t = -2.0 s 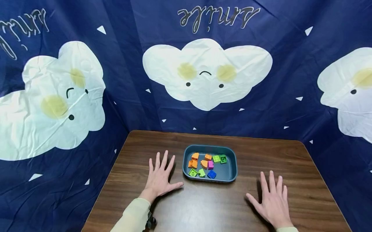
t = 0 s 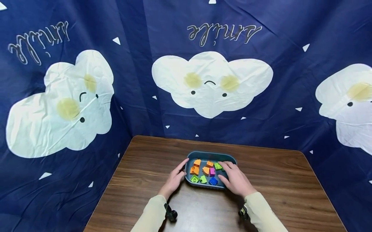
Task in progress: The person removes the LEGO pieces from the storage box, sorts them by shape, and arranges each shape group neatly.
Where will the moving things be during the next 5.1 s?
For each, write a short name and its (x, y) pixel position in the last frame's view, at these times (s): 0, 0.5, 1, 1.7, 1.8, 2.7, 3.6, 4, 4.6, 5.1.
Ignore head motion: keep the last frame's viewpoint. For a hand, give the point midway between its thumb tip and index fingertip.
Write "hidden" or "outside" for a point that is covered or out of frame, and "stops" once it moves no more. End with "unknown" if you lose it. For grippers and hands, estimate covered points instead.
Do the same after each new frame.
pink square LEGO brick: (212, 171) (212, 171) (211, 172) (216, 168) (216, 170) (192, 200) (187, 196) stops
right hand: (214, 170) (207, 172) (206, 174) (207, 169) (206, 171) (184, 202) (181, 197) (181, 196) (181, 196) (185, 201)

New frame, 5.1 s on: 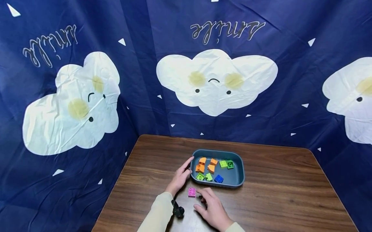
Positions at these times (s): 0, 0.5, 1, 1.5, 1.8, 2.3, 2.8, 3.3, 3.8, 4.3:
blue square LEGO brick: (219, 179) (219, 179) (219, 179) (218, 178) (218, 178) (220, 177) (222, 172) (217, 175) (209, 189) (203, 198)
right hand: (191, 199) (211, 175) (213, 177) (211, 181) (212, 181) (214, 180) (213, 172) (209, 175) (202, 191) (197, 200)

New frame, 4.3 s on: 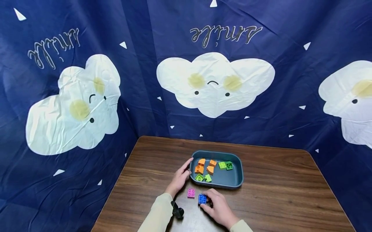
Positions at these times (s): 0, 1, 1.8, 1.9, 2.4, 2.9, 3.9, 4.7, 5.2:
right hand: (196, 200) (196, 195) (196, 196) (196, 196) (201, 197) (208, 188) (217, 168) (217, 171) (211, 170)

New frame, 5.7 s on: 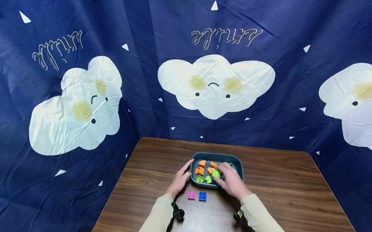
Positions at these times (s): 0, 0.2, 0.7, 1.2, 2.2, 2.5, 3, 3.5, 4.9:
lime green square LEGO brick: (216, 173) (216, 177) (216, 188) (214, 198) stops
right hand: (209, 175) (209, 178) (209, 189) (207, 200) (207, 200) (207, 199) (207, 199) (207, 199) (220, 191)

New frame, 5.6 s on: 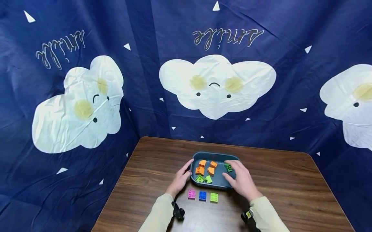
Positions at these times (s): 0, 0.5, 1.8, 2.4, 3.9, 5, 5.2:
lime green square LEGO brick: (200, 179) (200, 179) (200, 179) (200, 178) (219, 174) (227, 200) (228, 201)
right hand: (219, 169) (210, 169) (196, 180) (195, 181) (211, 175) (220, 203) (220, 203)

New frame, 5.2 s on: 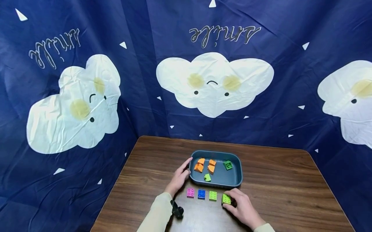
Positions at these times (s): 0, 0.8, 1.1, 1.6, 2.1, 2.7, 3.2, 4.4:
right hand: (218, 201) (218, 199) (218, 199) (218, 199) (218, 198) (218, 198) (219, 199) (216, 181)

